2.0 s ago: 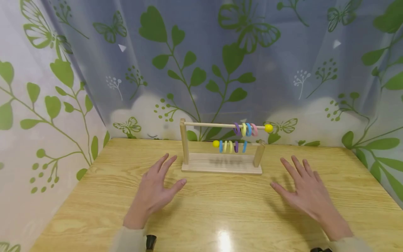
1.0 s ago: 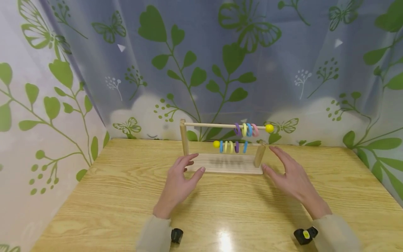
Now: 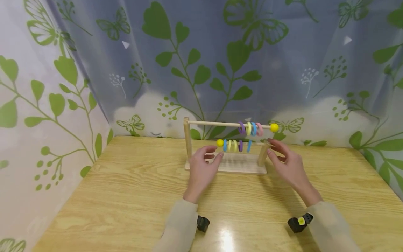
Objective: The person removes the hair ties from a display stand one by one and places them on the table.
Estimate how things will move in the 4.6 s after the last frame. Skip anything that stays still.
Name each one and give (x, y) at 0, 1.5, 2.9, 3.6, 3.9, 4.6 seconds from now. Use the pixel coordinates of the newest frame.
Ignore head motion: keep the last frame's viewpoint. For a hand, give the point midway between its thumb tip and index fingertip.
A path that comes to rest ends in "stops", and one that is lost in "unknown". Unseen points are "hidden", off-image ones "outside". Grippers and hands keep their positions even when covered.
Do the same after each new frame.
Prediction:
blue hair tie: (225, 146) (225, 145) (223, 145) (216, 143) (212, 145) (211, 152)
left hand: (219, 150) (225, 148) (221, 147) (216, 145) (213, 146) (207, 151)

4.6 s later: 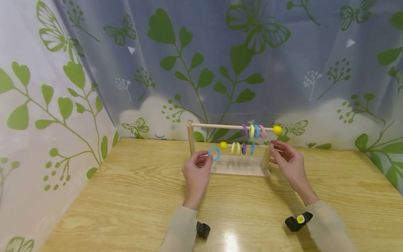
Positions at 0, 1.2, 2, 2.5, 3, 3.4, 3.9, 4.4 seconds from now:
blue hair tie: (214, 154) (205, 164) (200, 174) (198, 177) (197, 181) (198, 184) stops
left hand: (210, 153) (202, 161) (197, 169) (195, 172) (194, 175) (196, 176) stops

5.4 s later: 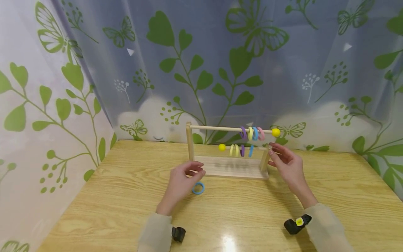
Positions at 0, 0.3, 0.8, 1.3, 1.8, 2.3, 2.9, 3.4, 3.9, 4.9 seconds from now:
left hand: (204, 167) (209, 165) (216, 160) (222, 157) (226, 155) (229, 153) (231, 153) (231, 152) (230, 152) (226, 152)

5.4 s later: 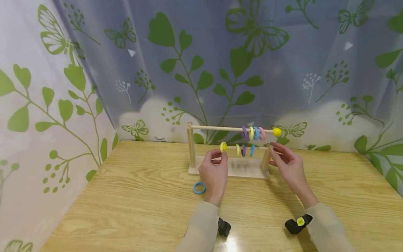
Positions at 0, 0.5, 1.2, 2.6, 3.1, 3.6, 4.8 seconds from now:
pale yellow hair tie: (222, 147) (218, 148) (214, 150) (208, 159) (210, 166) (212, 172) (213, 186)
left hand: (223, 150) (218, 151) (211, 150) (203, 156) (206, 162) (208, 167) (209, 178)

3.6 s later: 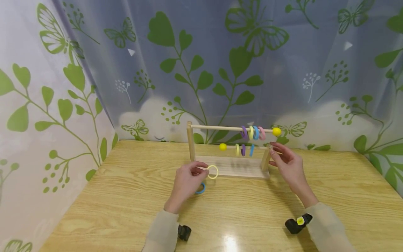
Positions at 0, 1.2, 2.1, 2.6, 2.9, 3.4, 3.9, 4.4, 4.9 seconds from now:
pale yellow hair tie: (212, 172) (213, 185) stops
left hand: (208, 167) (209, 178) (208, 177) (214, 170) (217, 167) (224, 163) (229, 160) (232, 156) (235, 154)

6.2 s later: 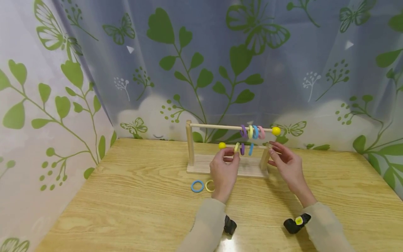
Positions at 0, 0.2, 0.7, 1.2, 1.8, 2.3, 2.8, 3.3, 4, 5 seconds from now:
pale yellow hair tie: (237, 148) (237, 148) (236, 149) (234, 148) (230, 148) (227, 147) (223, 146) (221, 146) (219, 146) (213, 147)
left hand: (235, 150) (234, 150) (233, 150) (230, 150) (227, 149) (224, 149) (220, 148) (217, 147) (216, 147) (210, 148)

